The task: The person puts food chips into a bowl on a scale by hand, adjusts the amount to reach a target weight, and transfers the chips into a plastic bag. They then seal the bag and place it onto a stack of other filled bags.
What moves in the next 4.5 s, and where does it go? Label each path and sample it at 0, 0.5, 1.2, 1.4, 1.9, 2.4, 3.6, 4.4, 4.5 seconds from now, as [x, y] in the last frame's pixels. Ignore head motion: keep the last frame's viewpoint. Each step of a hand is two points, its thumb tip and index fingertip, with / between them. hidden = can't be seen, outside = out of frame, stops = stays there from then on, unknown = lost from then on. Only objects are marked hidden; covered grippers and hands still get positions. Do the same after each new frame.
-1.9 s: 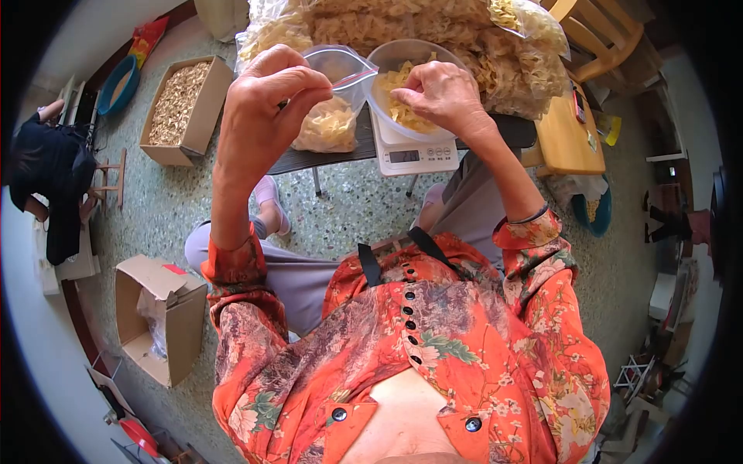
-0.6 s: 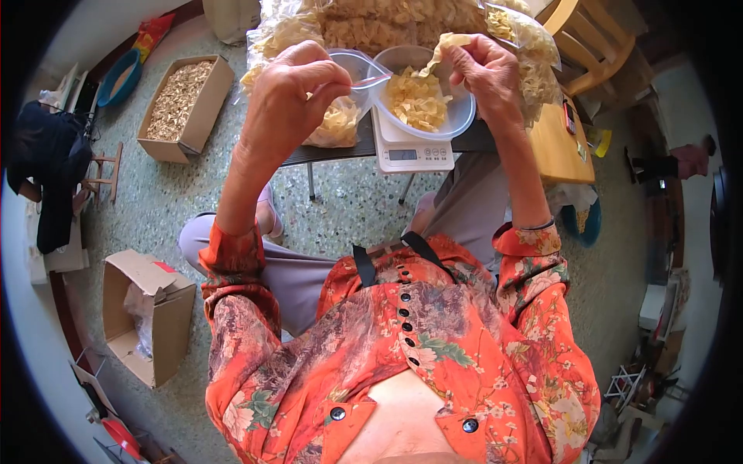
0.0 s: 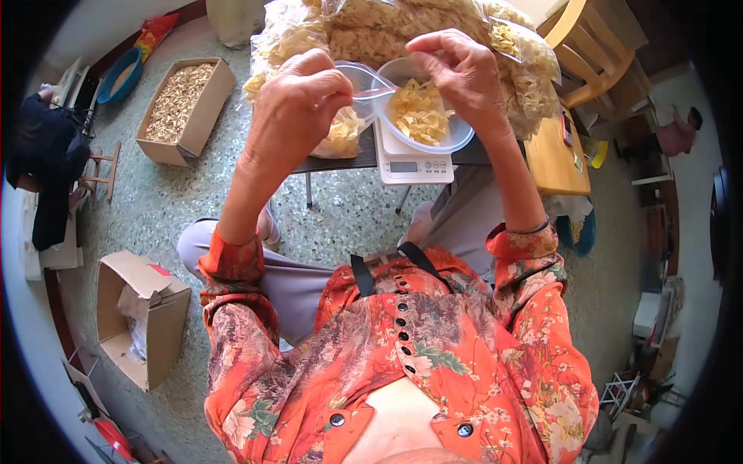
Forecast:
yellow chip piece: hidden hidden [415, 90] [421, 83] [382, 55] hidden hidden hidden hidden
right hand: [413, 63]/[409, 54] [420, 97]/[410, 89] [430, 88]/[431, 82] [433, 86]/[434, 81] [397, 57]/[395, 53] [418, 95]/[411, 90] [431, 85]/[427, 74] [430, 80]/[428, 71] [431, 71]/[430, 59]

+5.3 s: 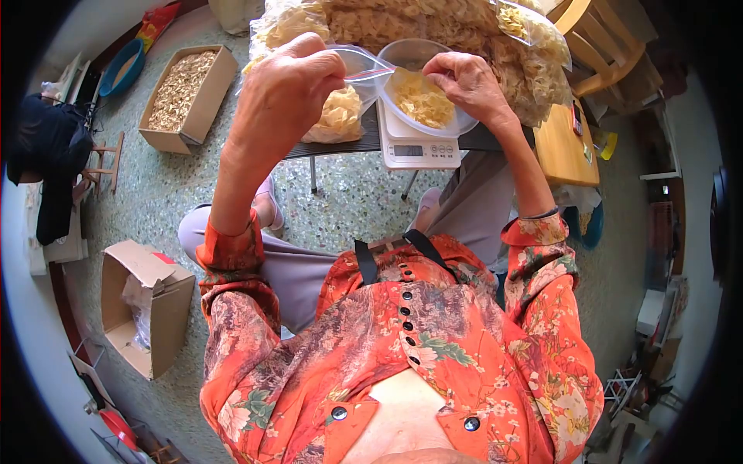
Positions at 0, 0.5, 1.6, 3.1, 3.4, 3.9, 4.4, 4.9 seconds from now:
pinch of yellow chips: hidden hidden [373, 42] [367, 70] [351, 52] hidden hidden hidden
left hand: [339, 79]/[337, 72] [340, 80]/[337, 74] [338, 77]/[337, 72] [334, 75]/[325, 69] [335, 76]/[332, 55] [334, 81]/[336, 70] [328, 89]/[322, 81] [326, 77]/[327, 69]
right hand: [432, 76]/[428, 72] [421, 105]/[404, 98] [371, 24]/[368, 17] [379, 70]/[369, 59] [363, 62]/[358, 52] [355, 56]/[348, 50] [349, 108]/[344, 86] [454, 88]/[453, 83]

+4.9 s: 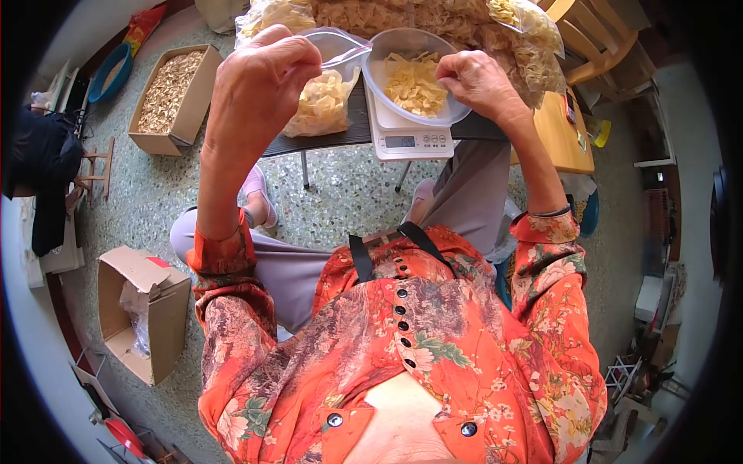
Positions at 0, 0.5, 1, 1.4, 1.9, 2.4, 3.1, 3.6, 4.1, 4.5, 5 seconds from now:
pinch of yellow chips: hidden hidden [423, 72] [432, 42] [333, 57] hidden hidden hidden hidden hidden hidden
long yellow chip strip: hidden hidden hidden hidden hidden hidden [428, 42] [354, 5] hidden hidden hidden
right hand: [445, 77]/[444, 72] [416, 105]/[402, 90] [428, 68]/[424, 63] [442, 45]/[435, 39] [355, 28]/[345, 18] [429, 72]/[428, 69] [428, 68]/[435, 65] [368, 35]/[371, 26] [422, 64]/[417, 60] [397, 87]/[386, 80] [421, 33]/[414, 25]

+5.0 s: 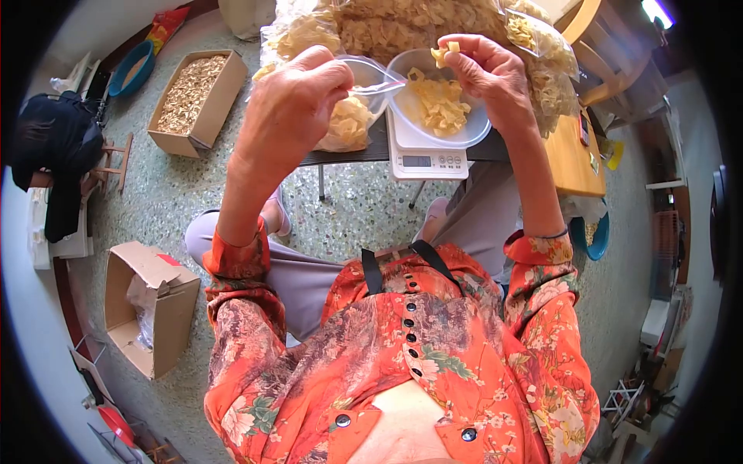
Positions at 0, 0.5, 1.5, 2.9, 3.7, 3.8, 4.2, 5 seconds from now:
left hand: [344, 90]/[343, 82] [336, 89]/[335, 84] [335, 90]/[335, 84] [339, 88]/[337, 82] [330, 90]/[326, 83] stops
right hand: [441, 58]/[435, 49] [437, 58]/[433, 49] [433, 118]/[421, 109] [469, 46]/[472, 37] [447, 100]/[448, 95] [436, 108]/[445, 105] [445, 110]/[453, 104] [378, 67]/[375, 56]

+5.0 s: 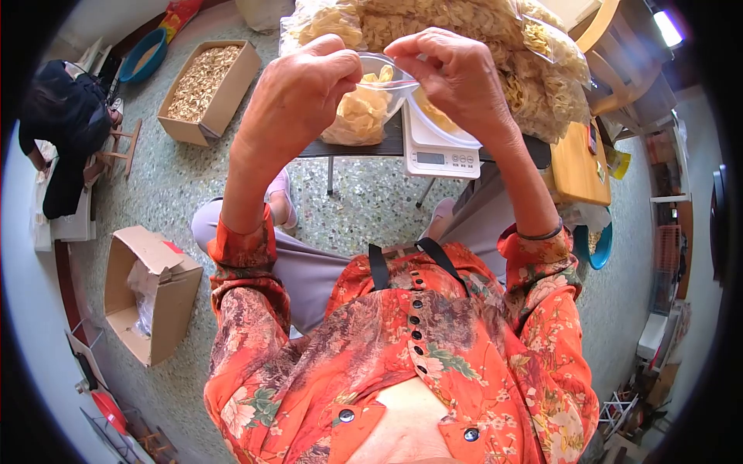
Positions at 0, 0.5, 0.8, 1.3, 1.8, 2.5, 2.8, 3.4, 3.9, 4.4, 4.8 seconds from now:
clear zip bag of chips: [362, 104] [364, 107] [366, 106] [367, 104] [363, 104] [357, 111] [348, 113] [370, 102] [360, 89] [367, 99] [371, 98]
pinch of yellow chips: hidden hidden hidden hidden hidden hidden hidden hidden hidden [478, 67] [443, 42]
left hand: [353, 81]/[350, 75] [350, 82]/[349, 74] [348, 80]/[350, 73] [354, 81]/[357, 73] [355, 82]/[349, 75] [350, 87]/[344, 79] [348, 82]/[342, 73] [361, 67]/[361, 60] [350, 55]/[350, 46] [356, 80]/[360, 75] [365, 82]/[366, 77]
right hand: [399, 62]/[397, 51] [461, 107]/[463, 102] [449, 109]/[453, 103] [482, 66]/[478, 61] [405, 63]/[402, 43] [379, 135]/[360, 94] [373, 123]/[353, 86] [457, 117]/[455, 104] [445, 108]/[445, 100] [468, 69]/[465, 68] [457, 16]/[452, 14]

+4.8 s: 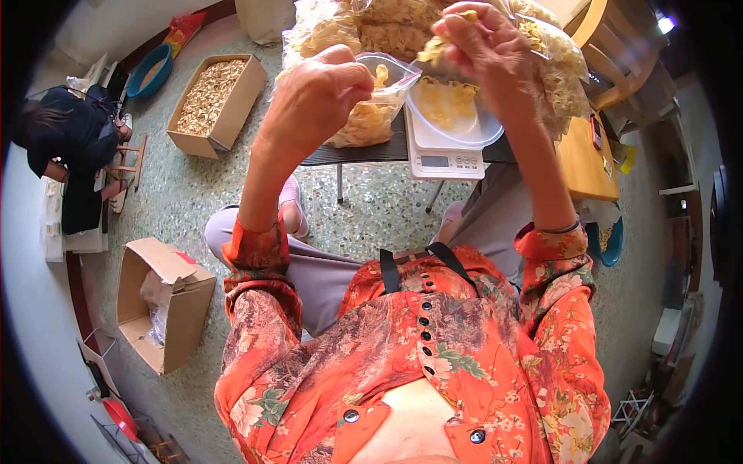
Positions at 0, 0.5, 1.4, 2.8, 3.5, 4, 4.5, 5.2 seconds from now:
pinch of yellow chips: [437, 46] [400, 69] hidden hidden hidden hidden hidden hidden
right hand: [447, 20]/[443, 19] [423, 50]/[416, 48] [451, 68]/[450, 65] [380, 53]/[381, 45] [386, 61]/[400, 86] [468, 87]/[458, 78] [466, 90]/[466, 88] [403, 53]/[402, 43]

